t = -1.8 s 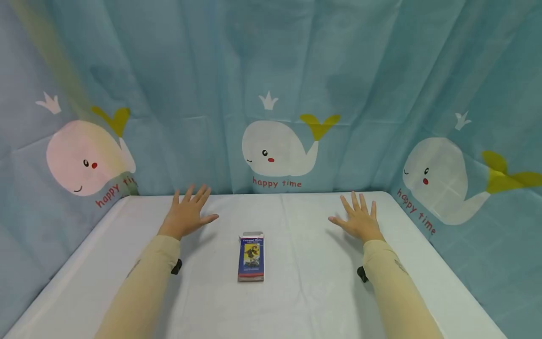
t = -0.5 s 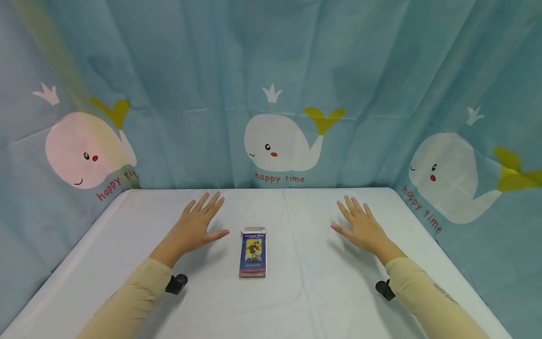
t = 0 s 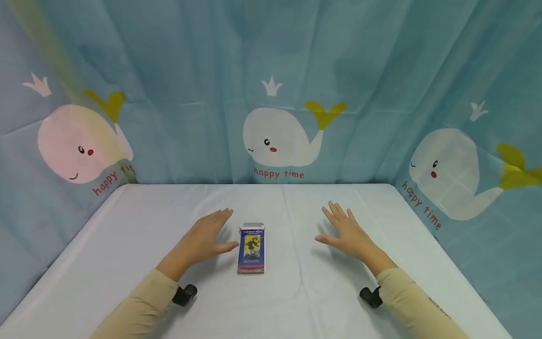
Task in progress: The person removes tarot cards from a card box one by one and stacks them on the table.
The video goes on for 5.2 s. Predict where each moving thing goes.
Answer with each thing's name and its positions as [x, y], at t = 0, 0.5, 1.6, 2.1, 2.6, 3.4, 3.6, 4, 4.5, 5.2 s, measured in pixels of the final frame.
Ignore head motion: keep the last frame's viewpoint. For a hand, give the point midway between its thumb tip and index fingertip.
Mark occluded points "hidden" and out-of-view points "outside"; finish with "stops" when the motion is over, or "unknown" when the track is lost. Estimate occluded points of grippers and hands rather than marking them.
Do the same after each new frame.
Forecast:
blue tarot card box: [252, 250] [252, 250] [252, 249] [254, 248] [255, 247] [259, 249] [259, 249] [267, 249] [270, 245] [274, 248]
left hand: [228, 229] [238, 243] [252, 250] [248, 249] [248, 249] [253, 254] [253, 254] [264, 252] [268, 246] [272, 249]
right hand: [315, 224] [301, 230] [286, 230] [285, 234] [287, 233] [287, 236] [287, 236] [289, 235] [288, 239] [289, 244]

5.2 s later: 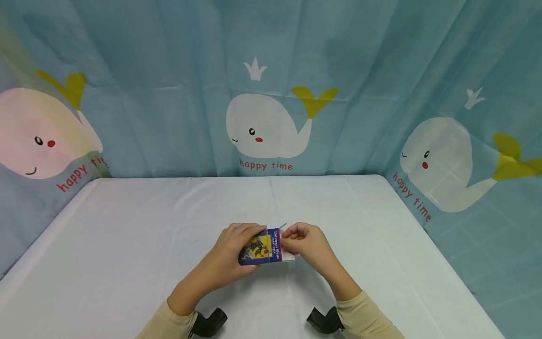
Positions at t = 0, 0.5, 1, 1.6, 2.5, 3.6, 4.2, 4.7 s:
blue tarot card box: [259, 248] [258, 246] [260, 248] [257, 248] [247, 240] [243, 236] stops
tarot card with red-robed figure: hidden [286, 243] [289, 247] [293, 247] [297, 234] [300, 209] [306, 215] [304, 221]
left hand: [257, 249] [256, 248] [259, 250] [255, 249] [245, 242] [239, 238] stops
right hand: [276, 242] [282, 236] [284, 235] [299, 234] [315, 228] [312, 220] [313, 227] [313, 231]

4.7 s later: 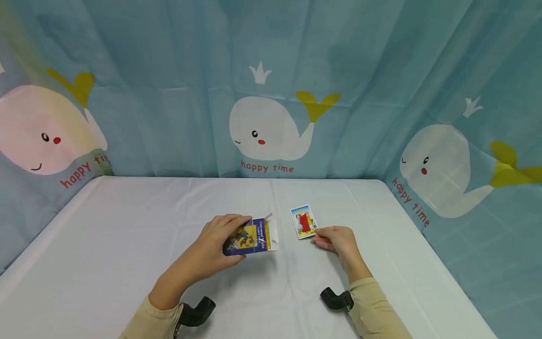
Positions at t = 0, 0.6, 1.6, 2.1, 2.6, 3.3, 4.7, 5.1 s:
blue tarot card box: [245, 237] [247, 239] [248, 240] [248, 240] [248, 240] [250, 241] [256, 247] [258, 248]
tarot card with yellow-green garden scene: [268, 234] [270, 236] [271, 237] [271, 237] [271, 238] [273, 240] [279, 245] [282, 247]
left hand: [242, 239] [244, 240] [246, 241] [246, 242] [245, 241] [247, 243] [254, 249] [256, 250]
right hand: [313, 232] [311, 236] [310, 237] [310, 238] [310, 239] [310, 229] [280, 239] [279, 240]

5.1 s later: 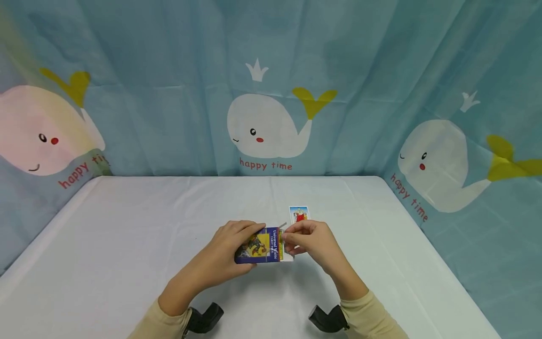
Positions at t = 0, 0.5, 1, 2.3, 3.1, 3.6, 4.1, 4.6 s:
blue tarot card box: [257, 246] [257, 245] [255, 243] [260, 247] [256, 247] [251, 240] [242, 232] [241, 233]
tarot card with yellow-green garden scene: [281, 245] [284, 245] [286, 243] [299, 250] [302, 251] [307, 238] [310, 212] [306, 212]
tarot card with black-cloaked figure: hidden hidden hidden hidden hidden [274, 239] [265, 229] [264, 230]
left hand: [255, 247] [256, 248] [254, 244] [257, 250] [254, 248] [248, 242] [238, 233] [237, 234]
right hand: [278, 237] [278, 238] [285, 232] [308, 238] [311, 242] [324, 234] [325, 221] [315, 224]

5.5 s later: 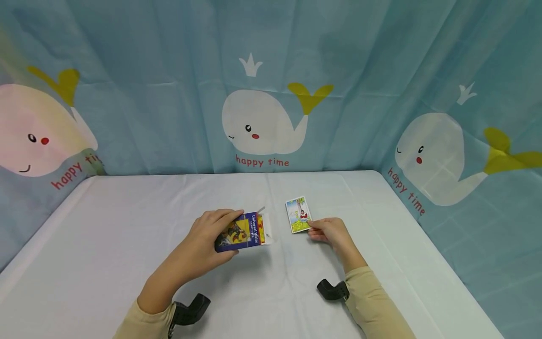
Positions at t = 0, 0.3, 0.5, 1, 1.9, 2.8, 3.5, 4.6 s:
blue tarot card box: [237, 232] [237, 232] [237, 231] [237, 232] [237, 231] [238, 232] [242, 236] [249, 242]
tarot card with black-cloaked figure: [261, 229] [261, 228] [260, 227] [260, 228] [261, 228] [261, 230] [265, 233] [273, 240]
left hand: [234, 234] [234, 234] [233, 234] [233, 233] [233, 234] [234, 235] [238, 238] [247, 243]
right hand: [304, 227] [303, 228] [304, 229] [306, 231] [305, 232] [305, 231] [291, 219] [274, 232]

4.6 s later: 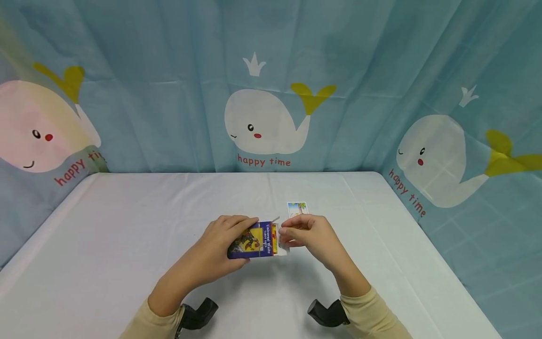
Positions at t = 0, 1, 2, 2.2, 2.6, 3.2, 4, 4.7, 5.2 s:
tarot card with black-cloaked figure: [274, 238] [281, 240] [290, 239] [292, 239] [296, 239] [306, 212] [301, 205] [300, 210] [300, 214]
right hand: [276, 230] [278, 232] [297, 226] [300, 228] [308, 230] [323, 218] [313, 216] [307, 222] [306, 225]

